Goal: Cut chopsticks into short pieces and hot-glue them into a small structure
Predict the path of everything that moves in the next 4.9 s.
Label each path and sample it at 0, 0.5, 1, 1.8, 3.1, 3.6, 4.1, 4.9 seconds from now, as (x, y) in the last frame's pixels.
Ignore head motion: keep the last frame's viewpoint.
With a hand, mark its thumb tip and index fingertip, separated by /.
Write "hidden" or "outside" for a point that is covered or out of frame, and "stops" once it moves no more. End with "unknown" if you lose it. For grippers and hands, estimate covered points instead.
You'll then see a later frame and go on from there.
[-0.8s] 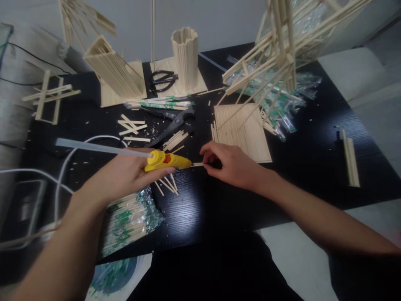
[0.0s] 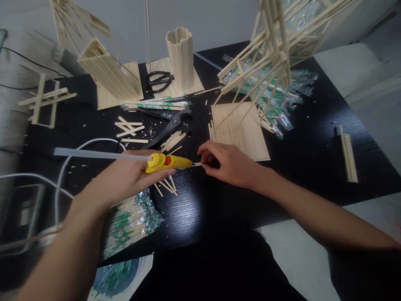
yellow hot glue gun: (164, 162) (171, 163) (169, 163) (161, 130) stops
short wooden chopstick piece: (196, 164) (199, 165) (198, 164) (190, 165) stops
left hand: (171, 173)/(166, 174) (178, 173)/(170, 173) (177, 173)/(168, 173) (157, 143)/(153, 130) (179, 166)/(179, 167) (182, 166)/(180, 171) stops
right hand: (206, 165)/(199, 158) (206, 165)/(199, 157) (206, 166)/(198, 156) (205, 165)/(198, 157) (203, 164)/(196, 161) (203, 164)/(197, 163) (198, 165)/(193, 163) (197, 165)/(194, 165)

